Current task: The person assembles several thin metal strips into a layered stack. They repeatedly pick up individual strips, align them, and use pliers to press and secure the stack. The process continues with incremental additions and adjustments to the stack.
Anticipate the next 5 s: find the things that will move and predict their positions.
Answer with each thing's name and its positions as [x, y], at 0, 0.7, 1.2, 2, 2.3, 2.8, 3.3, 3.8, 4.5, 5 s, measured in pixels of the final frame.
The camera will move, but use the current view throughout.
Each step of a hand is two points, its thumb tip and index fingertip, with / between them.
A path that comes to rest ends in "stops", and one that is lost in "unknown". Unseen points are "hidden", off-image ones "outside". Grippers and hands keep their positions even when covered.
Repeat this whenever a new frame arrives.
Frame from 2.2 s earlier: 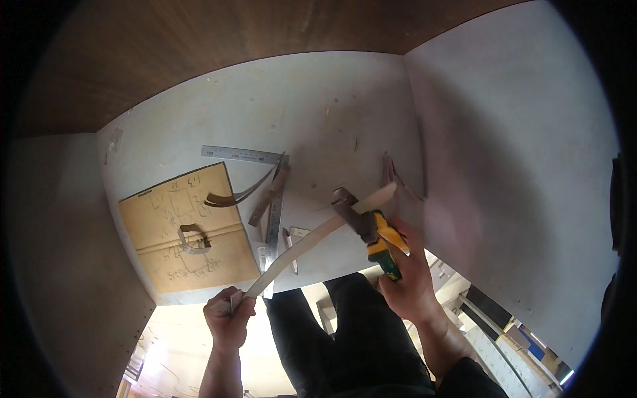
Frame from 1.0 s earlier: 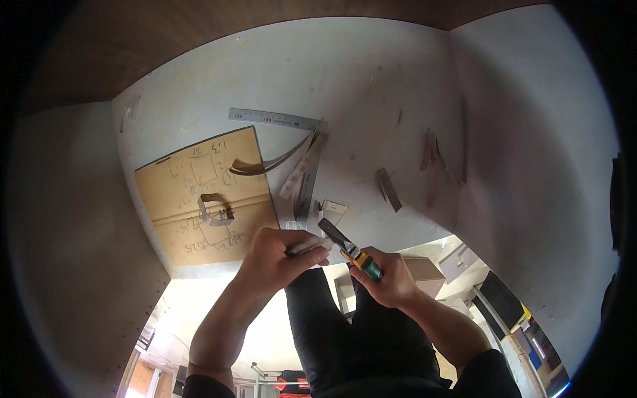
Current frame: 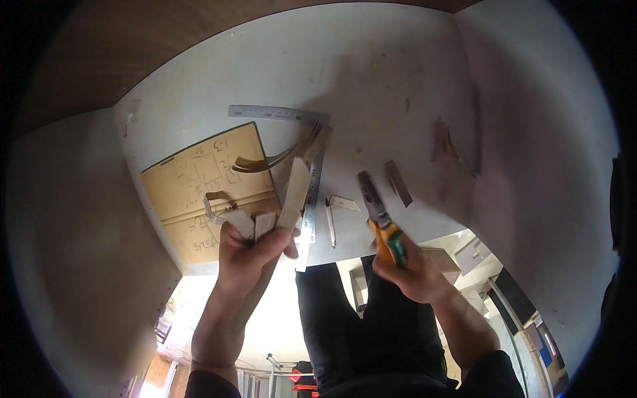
yellow and green pliers: [382, 221] [357, 201] stops
long thin strip: [271, 264] [271, 312] [263, 216] [267, 69] stops
bundle of folded strips: [249, 225] [319, 248] [294, 335] [339, 225] [327, 236] [296, 244] [273, 251] [270, 232] [194, 243] [197, 230]
short pale strip piece: hidden [369, 217] [531, 231] [397, 210] [382, 232] [351, 251] [322, 258] [313, 236] [285, 250] [258, 257]
left hand: [286, 236]/[291, 224] [343, 250]/[342, 247] [285, 312]/[290, 303] [336, 233]/[363, 225] [340, 245]/[347, 235] [298, 248]/[312, 222] [265, 272]/[290, 223] [269, 244]/[277, 227] [209, 241]/[199, 237] [217, 237]/[185, 222]
right hand: [380, 266]/[374, 232] [377, 239]/[369, 211] [428, 263]/[429, 250] [408, 218]/[408, 208] [376, 245]/[378, 232] [345, 264]/[351, 249] [312, 266]/[318, 253] [310, 245]/[309, 233] [282, 261]/[288, 252] [258, 268]/[260, 257]

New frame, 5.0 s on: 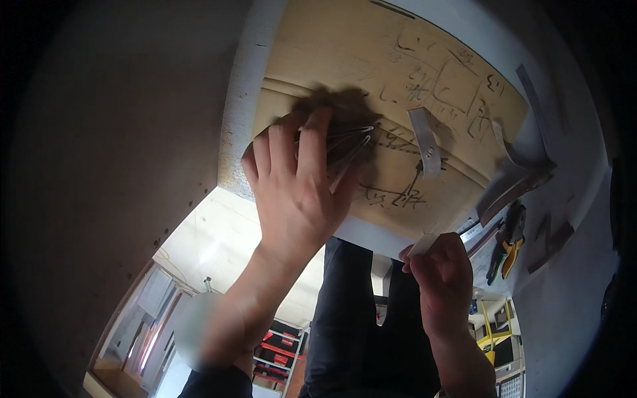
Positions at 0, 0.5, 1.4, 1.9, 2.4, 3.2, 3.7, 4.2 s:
U-shaped bent strip: [426, 143] [426, 143] [422, 141] [495, 281] [484, 292] [477, 287] [494, 269] [514, 280]
short pale strip piece: [422, 246] [427, 244] [421, 249] [487, 276] [481, 284] [484, 284] [490, 281] [511, 286]
left hand: [350, 168]/[328, 113] [352, 189]/[324, 148] [414, 177]/[426, 136] [474, 302]/[489, 246] [478, 311]/[481, 256] [465, 294]/[483, 265] [485, 272]/[482, 240] [504, 293]/[510, 264]
right hand: [414, 260]/[425, 247] [421, 255]/[428, 242] [428, 263]/[438, 248] [485, 285]/[510, 277] [487, 290]/[501, 283] [482, 295]/[502, 285] [490, 292]/[507, 281] [512, 293]/[528, 287]

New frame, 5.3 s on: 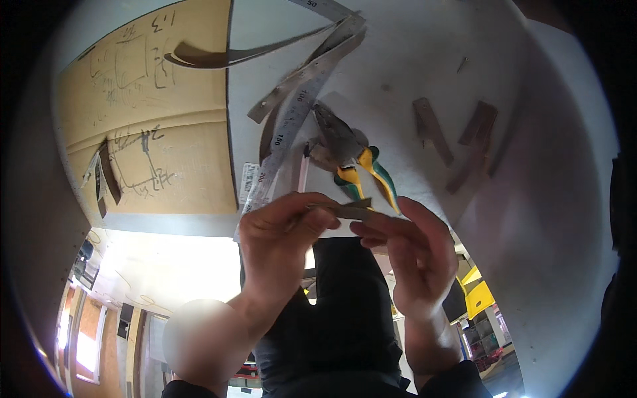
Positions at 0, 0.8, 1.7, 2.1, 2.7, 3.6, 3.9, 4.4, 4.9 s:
U-shaped bent strip: [336, 209] [327, 255] hidden hidden hidden hidden hidden hidden hidden
short pale strip piece: [358, 213] [355, 259] hidden hidden hidden hidden hidden hidden hidden
short brown strip: [432, 129] [450, 136] hidden hidden hidden hidden hidden hidden hidden
left hand: [328, 218]/[330, 203] [303, 273]/[331, 239] unknown
right hand: [398, 226]/[396, 205] [454, 141]/[457, 129] unknown

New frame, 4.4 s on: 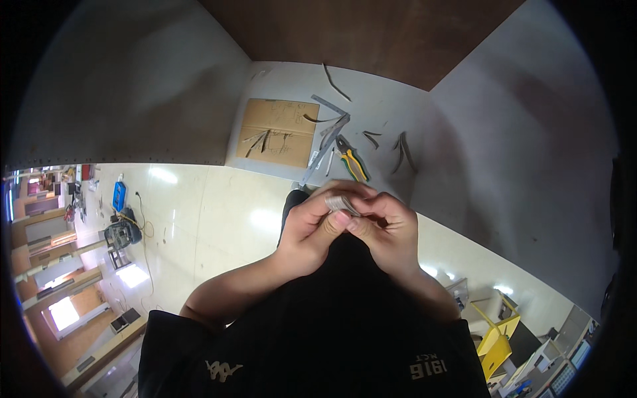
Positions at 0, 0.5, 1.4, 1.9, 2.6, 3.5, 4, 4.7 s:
yellow and green pliers: [349, 156] [349, 156] [349, 156] [349, 156] [349, 156] [405, 222] [381, 238] [375, 252]
U-shaped bent strip: [341, 205] [349, 234] [362, 231] [337, 227] [285, 203] [360, 252] [360, 272] [381, 294]
left hand: [346, 214]/[365, 211] [337, 245]/[334, 240] [350, 245]/[351, 231] [337, 239]/[334, 223] [285, 205]/[287, 208] [359, 265]/[356, 241] [353, 285]/[351, 259] [363, 300]/[355, 279]
right hand: [345, 225]/[348, 212] [347, 238]/[348, 223] [358, 236]/[356, 227] [344, 226]/[346, 220] [348, 182]/[360, 164] [389, 238]/[379, 212] [366, 236]/[374, 227] [352, 253]/[353, 219]

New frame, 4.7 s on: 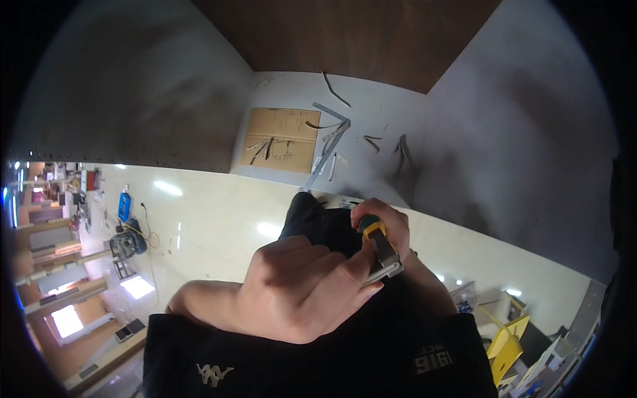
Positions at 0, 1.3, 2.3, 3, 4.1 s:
yellow and green pliers: [378, 242] [369, 195] [377, 228] [390, 248] [359, 186]
U-shaped bent strip: [384, 272] [358, 182] [368, 237] [344, 266] [268, 199]
left hand: [366, 280]/[358, 257] [346, 193]/[344, 188] [373, 252]/[361, 226] [339, 281]/[332, 253] [265, 205]/[267, 201]
right hand: [356, 245]/[356, 211] [364, 211]/[368, 193] [357, 229]/[369, 219] [397, 236]/[411, 231] [363, 206]/[368, 196]

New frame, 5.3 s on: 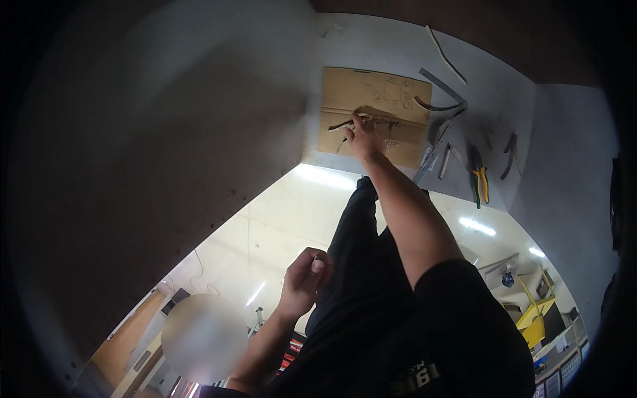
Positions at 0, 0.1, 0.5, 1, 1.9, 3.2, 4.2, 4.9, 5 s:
bundle of folded strips: [346, 127] [349, 127] [379, 195] outside outside [371, 397] [374, 362] [381, 374] [378, 370]
U-shaped bent strip: [317, 258] [304, 257] [295, 238] outside [386, 362] [348, 284] [365, 297] [377, 299] [370, 291]
left hand: [320, 258]/[328, 264] [307, 258]/[316, 264] [295, 244]/[312, 227] outside/[479, 391] [375, 378]/[418, 348] [347, 293]/[376, 282] [379, 317]/[388, 302] [389, 318]/[394, 309] [392, 309]/[397, 304]
right hand: [350, 128]/[357, 118] [346, 124]/[354, 117] [388, 179]/[397, 142] [435, 391]/[490, 373] [409, 377]/[428, 357] [424, 351]/[435, 298] [399, 308]/[408, 270] [411, 319]/[411, 287] [407, 320]/[411, 285]

